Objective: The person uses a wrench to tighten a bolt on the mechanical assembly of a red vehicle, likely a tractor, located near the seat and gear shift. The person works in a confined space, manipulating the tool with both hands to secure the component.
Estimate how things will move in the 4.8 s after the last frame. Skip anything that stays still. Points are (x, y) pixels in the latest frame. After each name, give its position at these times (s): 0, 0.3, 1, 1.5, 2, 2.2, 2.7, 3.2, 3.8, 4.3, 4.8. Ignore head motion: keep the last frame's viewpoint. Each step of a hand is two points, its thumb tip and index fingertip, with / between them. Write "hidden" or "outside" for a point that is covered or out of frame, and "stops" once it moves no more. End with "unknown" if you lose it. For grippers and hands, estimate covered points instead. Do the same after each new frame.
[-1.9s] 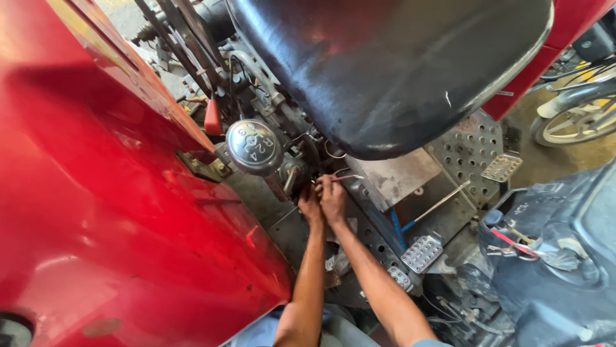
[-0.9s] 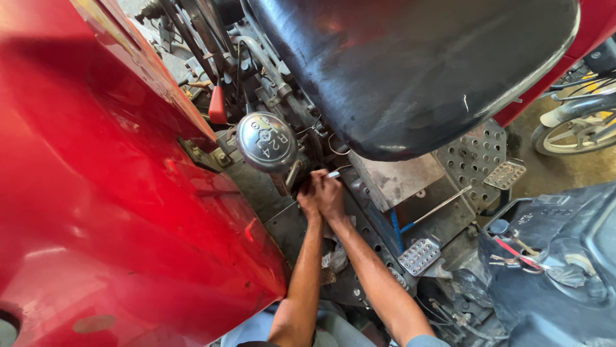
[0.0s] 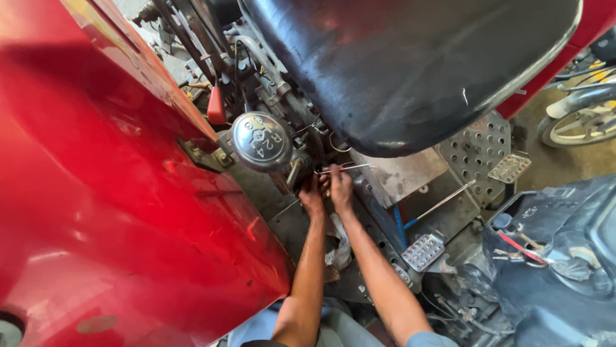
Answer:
silver metal wrench: (343, 169) (340, 169) (337, 170) (342, 172) (320, 178) (343, 173) (338, 173) (327, 176) (337, 174) (337, 176) (338, 195)
left hand: (314, 174)/(316, 173) (312, 175)/(315, 172) (313, 176)/(314, 173) (313, 177)/(314, 175) (315, 178)/(313, 173) (314, 177)/(315, 173) (313, 176)/(316, 175) (313, 177)/(314, 176) (314, 178)/(315, 176) (313, 179)/(315, 177) (301, 186)/(283, 182)
right hand: (335, 166)/(325, 172) (326, 168)/(321, 175) (325, 170)/(321, 173) (341, 167)/(327, 172) (308, 182)/(313, 178) (342, 168)/(327, 172) (328, 172)/(323, 177) (315, 174)/(315, 174) (327, 173)/(322, 177) (326, 172)/(323, 177) (330, 210)/(341, 213)

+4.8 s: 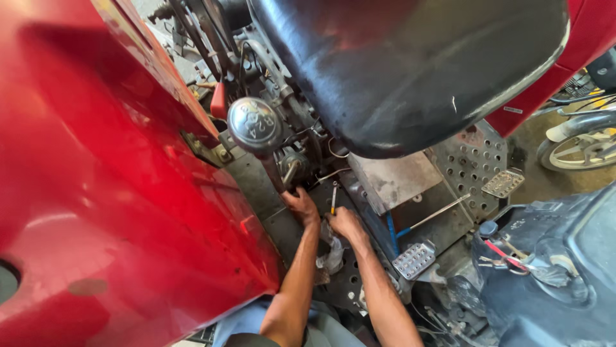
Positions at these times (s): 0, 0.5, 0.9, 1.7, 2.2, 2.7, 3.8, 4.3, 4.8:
silver metal wrench: (334, 200) (332, 234) (332, 234) (332, 234) (332, 234) (332, 234) (333, 174) (329, 170) (331, 169)
left hand: (298, 188)/(281, 183) (280, 172)/(282, 170) (280, 163)/(280, 162) (277, 165)/(275, 162) (275, 167)/(278, 160) (282, 180)/(280, 170) (314, 178)/(281, 177) stops
right hand: (326, 214)/(336, 217) (322, 189)/(326, 179) (310, 177)/(311, 164) (313, 175)/(313, 173) (314, 169)/(318, 175) (330, 198)/(342, 189) (342, 165)/(331, 170) (327, 163)/(321, 169) (334, 162)/(326, 169)

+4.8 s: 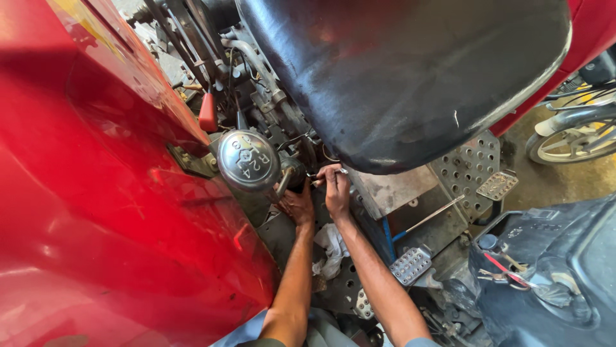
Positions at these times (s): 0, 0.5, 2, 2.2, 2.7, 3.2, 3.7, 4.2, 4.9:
silver metal wrench: (327, 173) (323, 172) (326, 171) (306, 183) (307, 184) (322, 171) (321, 173) stops
right hand: (330, 168)/(322, 174) (334, 163)/(321, 167) (326, 166)/(319, 173) (301, 181)/(305, 180) (304, 181)/(304, 179) (318, 169)/(313, 171) (338, 159)/(325, 168) (341, 155)/(329, 158) (310, 170)/(308, 174)

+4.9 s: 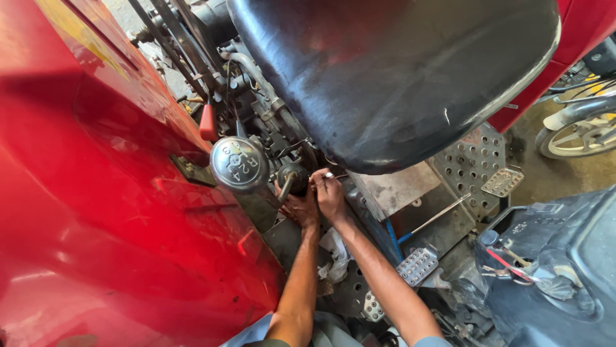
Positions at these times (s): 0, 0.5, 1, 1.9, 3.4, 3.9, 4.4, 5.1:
silver metal wrench: (322, 177) (326, 175) (320, 182) (326, 182) (307, 185) (310, 185) (326, 177) (311, 190)
right hand: (315, 174)/(313, 178) (342, 160)/(332, 164) (317, 176)/(315, 179) (338, 165)/(330, 168) (303, 182)/(305, 182) (306, 181)/(308, 182) (320, 172)/(316, 177) (308, 184)/(307, 185)

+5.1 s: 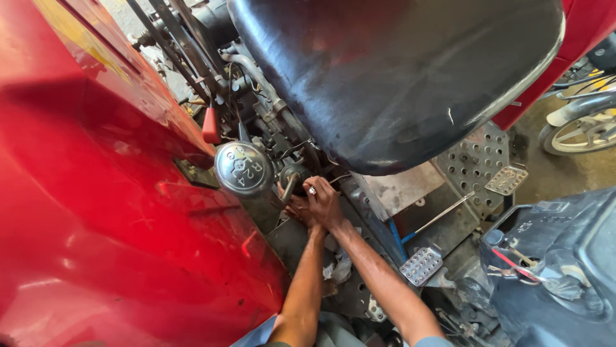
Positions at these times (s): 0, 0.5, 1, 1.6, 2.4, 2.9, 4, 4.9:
silver metal wrench: (312, 190) (323, 181) (293, 200) (330, 179) (325, 178) (323, 178) (302, 201) (313, 192)
left hand: (313, 183)/(277, 185) (310, 184)/(277, 186) (296, 189)/(280, 184) (312, 184)/(276, 185) (312, 182)/(276, 182) (312, 181)/(276, 183) (301, 185)/(276, 184) (305, 185)/(277, 186)
right hand: (309, 184)/(308, 185) (316, 180)/(314, 182) (291, 205)/(292, 199) (328, 176)/(325, 180) (320, 174)/(318, 179) (332, 166)/(326, 171) (304, 192)/(304, 190) (305, 188)/(307, 186)

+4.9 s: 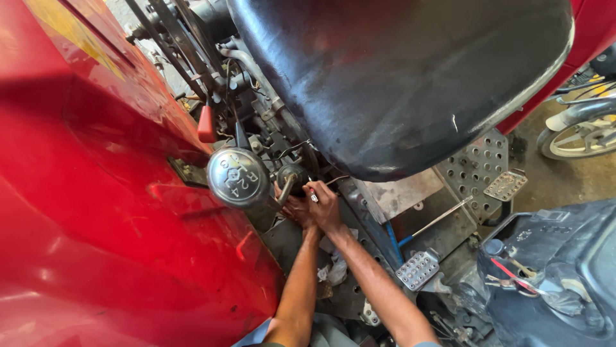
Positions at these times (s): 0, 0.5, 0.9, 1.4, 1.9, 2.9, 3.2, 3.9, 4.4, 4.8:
silver metal wrench: (313, 192) (328, 178) (314, 198) (317, 191) (298, 195) (323, 182) (312, 191) (322, 181) (307, 201) (321, 184)
right hand: (305, 187)/(307, 185) (326, 174)/(321, 179) (311, 190)/(309, 189) (309, 188)/(311, 185) (299, 196)/(301, 192) (336, 169)/(329, 177) (306, 187)/(309, 185) (331, 171)/(324, 179) (302, 201)/(305, 191) (329, 174)/(324, 177)

